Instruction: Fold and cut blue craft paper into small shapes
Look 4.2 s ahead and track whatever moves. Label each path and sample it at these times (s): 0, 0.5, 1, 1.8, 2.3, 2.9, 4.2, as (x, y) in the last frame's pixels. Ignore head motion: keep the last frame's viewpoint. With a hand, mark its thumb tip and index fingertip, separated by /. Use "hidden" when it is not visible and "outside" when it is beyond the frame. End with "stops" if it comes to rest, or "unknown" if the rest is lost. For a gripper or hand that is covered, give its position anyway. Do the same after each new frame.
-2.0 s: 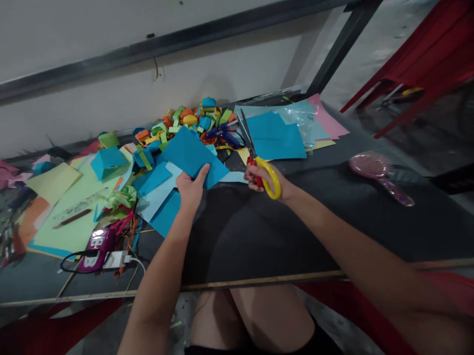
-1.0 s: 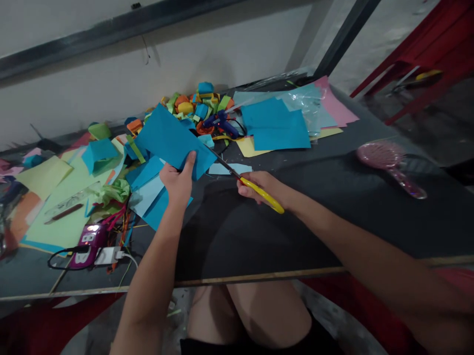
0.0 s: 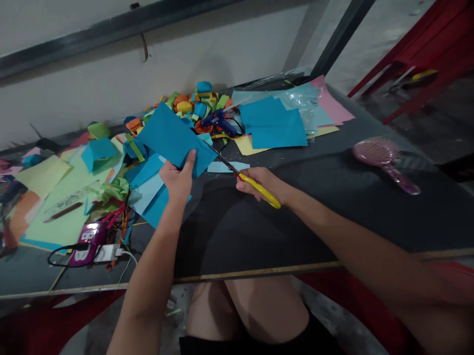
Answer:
left hand: (194, 151)/(174, 174) (192, 151)/(173, 174) (191, 151)/(172, 175) (192, 151)/(177, 172) (191, 151)/(181, 171) (191, 151)/(182, 168) (194, 151)/(190, 153)

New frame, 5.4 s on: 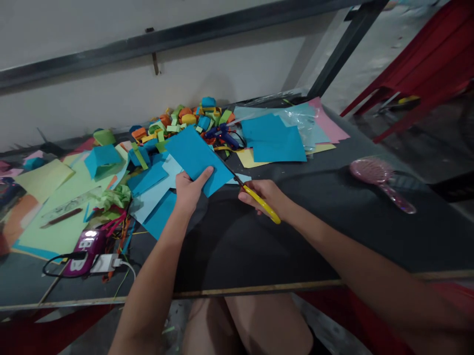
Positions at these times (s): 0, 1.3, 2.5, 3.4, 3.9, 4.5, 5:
folded blue paper: (198, 160) (197, 161) (204, 163) (205, 164) (206, 165) (211, 170) (211, 170)
left hand: (212, 169)/(203, 173) (210, 167)/(207, 164) (219, 173)/(213, 164) (218, 173)/(210, 159) (220, 173)/(210, 160) (224, 180)/(216, 166) (223, 179)/(213, 161)
right hand: (233, 197)/(245, 200) (232, 193)/(247, 202) (233, 198)/(251, 200) (233, 190)/(256, 200) (235, 198)/(251, 198) stops

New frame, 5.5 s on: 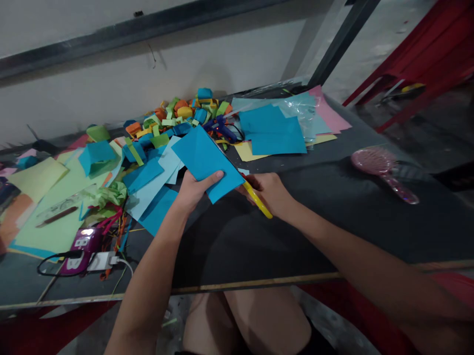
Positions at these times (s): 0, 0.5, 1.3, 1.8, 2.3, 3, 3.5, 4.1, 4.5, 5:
folded blue paper: (207, 164) (211, 167) (214, 170) (214, 170) (214, 158) (212, 156) (186, 141) (175, 140) stops
yellow and red handled scissors: (244, 181) (245, 180) (247, 180) (251, 169) (251, 173) (255, 170) (250, 169) (242, 182) stops
left hand: (219, 173)/(210, 156) (224, 178)/(216, 159) (232, 183)/(224, 173) (229, 181)/(220, 164) (223, 171)/(219, 169) (228, 172)/(221, 181) (205, 161)/(184, 181) (198, 158)/(173, 179) stops
right hand: (231, 184)/(252, 196) (233, 192)/(242, 191) (235, 189)/(246, 194) (239, 177)/(250, 189) (236, 189)/(245, 188) (239, 179)/(246, 180) (242, 175)/(243, 181) (233, 198)/(243, 198) stops

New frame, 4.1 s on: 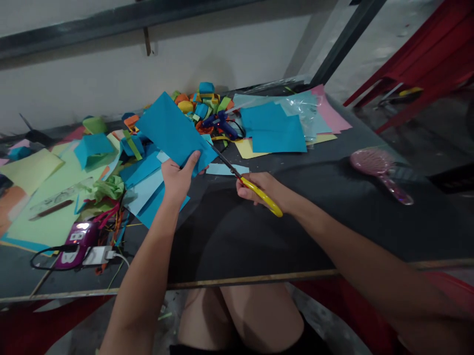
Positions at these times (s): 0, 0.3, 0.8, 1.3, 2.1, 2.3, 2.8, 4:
left hand: (198, 153)/(172, 173) (202, 154)/(176, 173) (202, 153)/(173, 174) (203, 154)/(177, 175) (202, 154)/(174, 175) (204, 154)/(175, 175) (204, 154)/(176, 176) (202, 153)/(198, 161)

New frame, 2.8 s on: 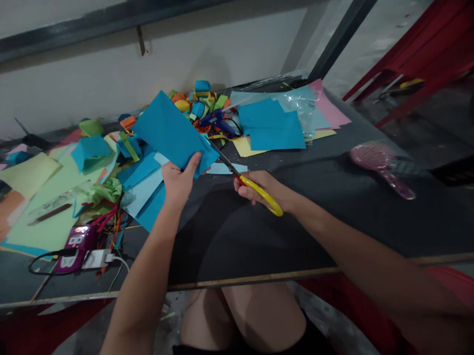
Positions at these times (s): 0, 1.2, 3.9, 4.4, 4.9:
folded blue paper: (173, 133) (173, 136) (173, 137) (180, 139) (187, 141)
left hand: (200, 154)/(173, 177) (198, 153)/(195, 162) (197, 151)/(196, 155) (202, 154)/(202, 160) (208, 155)/(208, 164)

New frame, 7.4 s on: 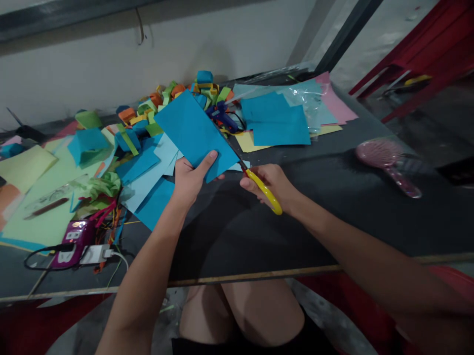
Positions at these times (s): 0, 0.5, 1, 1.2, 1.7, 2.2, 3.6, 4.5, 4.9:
folded blue paper: (196, 136) (196, 137) (194, 136) (199, 136) (206, 141) (210, 143) (215, 143) (214, 143) (211, 146)
left hand: (218, 151)/(217, 162) (218, 151)/(217, 161) (216, 151)/(214, 159) (219, 153)/(218, 163) (220, 154)/(222, 164) (222, 156)/(224, 167) (229, 159)/(231, 164) (228, 159)/(230, 168) (203, 148)/(206, 156)
right hand: (233, 182)/(251, 189) (233, 179)/(254, 191) (233, 178)/(256, 187) (234, 181)/(254, 186) (235, 180)/(248, 186) (235, 179)/(239, 182) (237, 175)/(242, 182) (234, 175)/(243, 186) (231, 176)/(249, 187)

